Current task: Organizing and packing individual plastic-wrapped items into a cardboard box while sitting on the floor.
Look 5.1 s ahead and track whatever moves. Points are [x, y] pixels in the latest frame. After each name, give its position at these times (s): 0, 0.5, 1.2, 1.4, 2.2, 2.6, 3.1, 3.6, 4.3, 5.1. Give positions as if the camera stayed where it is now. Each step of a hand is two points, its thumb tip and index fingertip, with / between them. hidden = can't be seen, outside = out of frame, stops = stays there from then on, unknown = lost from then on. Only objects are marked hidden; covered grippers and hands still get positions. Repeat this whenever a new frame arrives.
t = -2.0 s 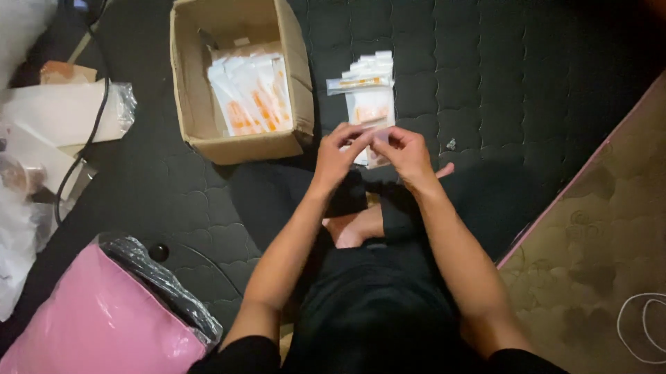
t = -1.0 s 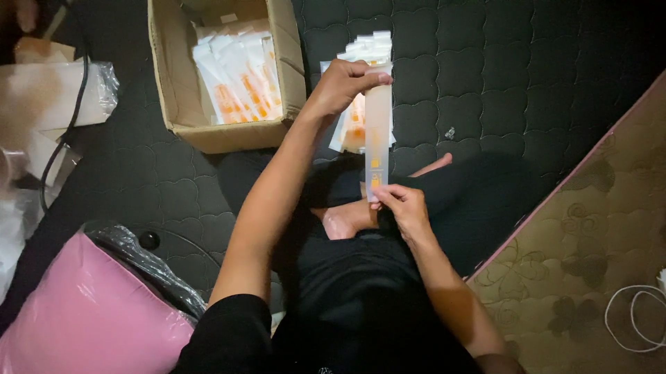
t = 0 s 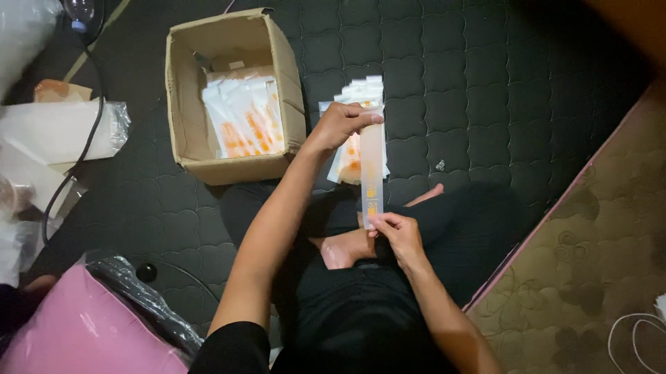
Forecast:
frosted plastic sleeve with orange print: [371, 166] [378, 162] [370, 177] [374, 172] [368, 171] [369, 170] [369, 183] [365, 174] stops
left hand: [380, 121]/[375, 125] [353, 124]/[350, 126] [345, 171]/[344, 172] [327, 170]/[328, 171] [322, 168]/[322, 170] [321, 176]/[322, 175] [346, 169]/[350, 159] [360, 135]/[358, 139] [359, 117]/[359, 119] [365, 116]/[363, 119]
right hand: [373, 221]/[370, 218] [412, 199]/[411, 203] [361, 171]/[362, 171] [393, 167]/[392, 164] [418, 165]/[415, 164] [418, 156]/[414, 155] [363, 154]/[365, 156] [358, 169]/[362, 178] [368, 224]/[364, 221] [368, 225]/[365, 228]

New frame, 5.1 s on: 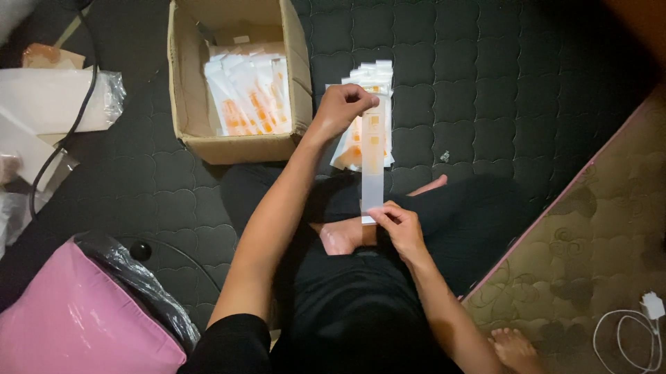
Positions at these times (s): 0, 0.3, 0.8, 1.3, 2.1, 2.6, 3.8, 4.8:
frosted plastic sleeve with orange print: [373, 159] [375, 175] [387, 191] [373, 151] [375, 149] [375, 147] [384, 157] [374, 126]
narrow plastic-wrapped item with orange print: [359, 89] [359, 89] [359, 89] [359, 89] [359, 89] [359, 89] [361, 88] [361, 66]
left hand: [375, 101]/[372, 105] [374, 128]/[373, 132] [366, 151]/[373, 138] [381, 113]/[371, 129] [378, 97]/[373, 110] [384, 98]/[374, 111] [356, 94]/[356, 92] [364, 79]/[357, 68]
right hand: [370, 213]/[368, 216] [372, 221]/[371, 216] [415, 165]/[382, 167] [387, 152]/[367, 152] [385, 201]/[370, 201] [380, 198]/[367, 202] [391, 143]/[391, 138] [383, 112]/[385, 109]

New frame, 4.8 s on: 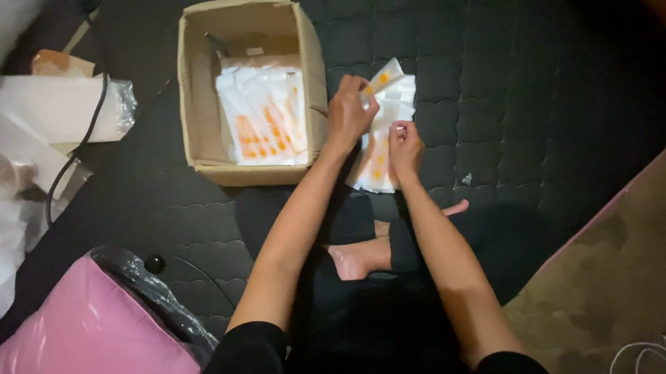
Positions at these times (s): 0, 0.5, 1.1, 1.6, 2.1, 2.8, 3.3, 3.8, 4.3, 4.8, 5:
frosted plastic sleeve with orange print: hidden hidden hidden hidden [290, 127] [243, 124] [352, 200] [368, 201] stops
narrow plastic-wrapped item with orange print: [371, 88] [369, 102] [366, 103] [364, 115] stops
left hand: [374, 100]/[367, 88] [370, 109]/[370, 98] [372, 100]/[375, 93] [266, 99]/[269, 81] [272, 86]/[275, 86] [229, 97]/[224, 87] [330, 198]/[327, 198] [328, 193]/[327, 194] [321, 192]/[320, 191] [323, 191]/[321, 191] [323, 198]/[322, 197]
right hand: [393, 129]/[395, 126] [388, 124]/[409, 111] [384, 130]/[409, 121] [310, 113]/[320, 96] [278, 109]/[286, 100] [242, 103]/[245, 101] [347, 200]/[346, 196] [406, 207]/[406, 201] [419, 196]/[417, 188] stops

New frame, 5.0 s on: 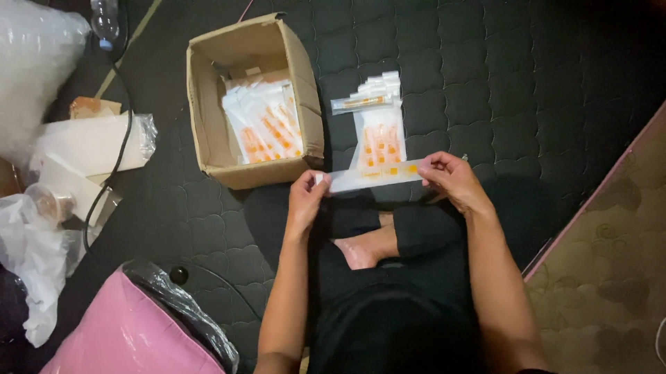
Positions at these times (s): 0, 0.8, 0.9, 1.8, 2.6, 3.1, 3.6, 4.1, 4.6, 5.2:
frosted plastic sleeve with orange print: [374, 177] [383, 175] [381, 178] [378, 175] [383, 167] [414, 177] [395, 170] [388, 170] [389, 170] [397, 174]
left hand: [330, 181]/[329, 181] [380, 160]/[381, 159] [381, 151]/[382, 151] [373, 122]/[373, 123] [350, 135]/[349, 135] [369, 181]/[369, 180] [339, 176]/[339, 175] [335, 176]/[334, 176] [336, 179]/[335, 179] [380, 207]/[375, 183]
right hand: [421, 170]/[423, 163] [380, 168]/[389, 143] [380, 169]/[389, 145] [382, 216]/[382, 205] [417, 196]/[416, 193] [386, 184]/[393, 184] [405, 167]/[411, 169] [425, 165]/[429, 164] [426, 164]/[429, 163] [398, 152]/[403, 152]

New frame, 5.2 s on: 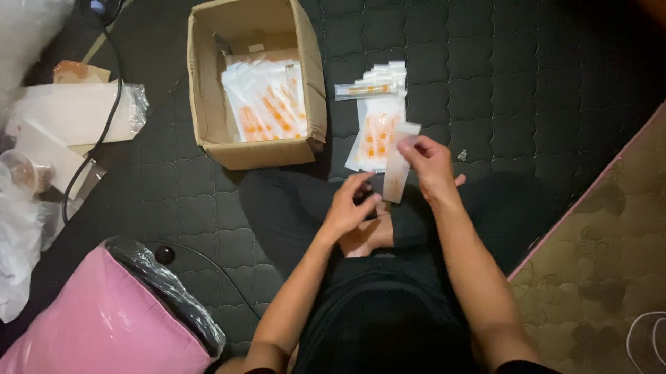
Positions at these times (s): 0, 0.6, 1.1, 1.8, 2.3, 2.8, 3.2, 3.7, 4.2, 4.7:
frosted plastic sleeve with orange print: [398, 166] [380, 170] [379, 157] [379, 154] [382, 177] [395, 186] [387, 183] [382, 177] stops
left hand: [378, 199]/[375, 175] [376, 126]/[372, 132] [378, 105]/[375, 111] [380, 104]/[378, 108] [379, 149]/[375, 155] [371, 163]/[374, 154] [386, 145]/[386, 146] [377, 120]/[377, 119] [380, 121]/[379, 120] [383, 120]/[383, 120]
right hand: [400, 144]/[405, 145] [374, 174]/[377, 173] [376, 211]/[372, 210] [381, 211]/[375, 210] [381, 213]/[380, 209] [402, 157]/[387, 162] [392, 164]/[381, 165] [390, 198]/[380, 199] [388, 222]/[377, 223] [390, 219]/[380, 220]

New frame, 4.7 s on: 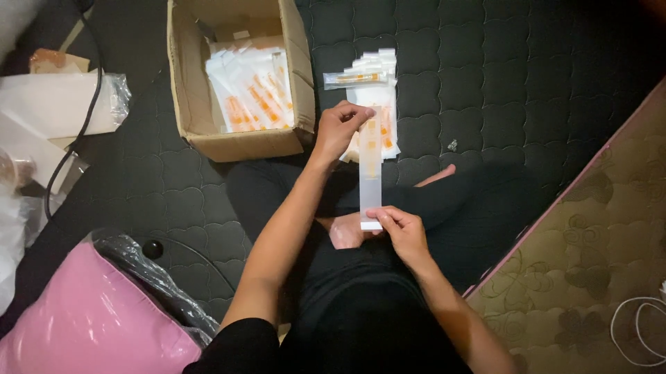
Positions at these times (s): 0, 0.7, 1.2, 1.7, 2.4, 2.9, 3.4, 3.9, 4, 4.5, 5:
frosted plastic sleeve with orange print: [370, 168] [393, 165] [394, 178] [379, 165] [383, 165] [398, 170] [380, 176] [374, 170] [371, 161] [370, 153] [370, 154]
left hand: [371, 114]/[371, 114] [336, 152]/[337, 149] [357, 179]/[357, 178] [326, 168]/[325, 168] [329, 169]/[329, 169] [349, 203]/[351, 197] [375, 157]/[374, 157] [376, 110]/[370, 119] [370, 102]/[366, 111] [368, 94]/[365, 103] [370, 96]/[366, 104]
right hand: [379, 214]/[369, 214] [430, 179]/[448, 163] [370, 170]/[365, 175] [426, 155]/[418, 155] [430, 155]/[423, 151] [437, 138]/[429, 138] [377, 167]/[378, 166] [369, 174]/[370, 174] [369, 181]/[370, 180] [371, 207]/[370, 204] [372, 209]/[370, 206]

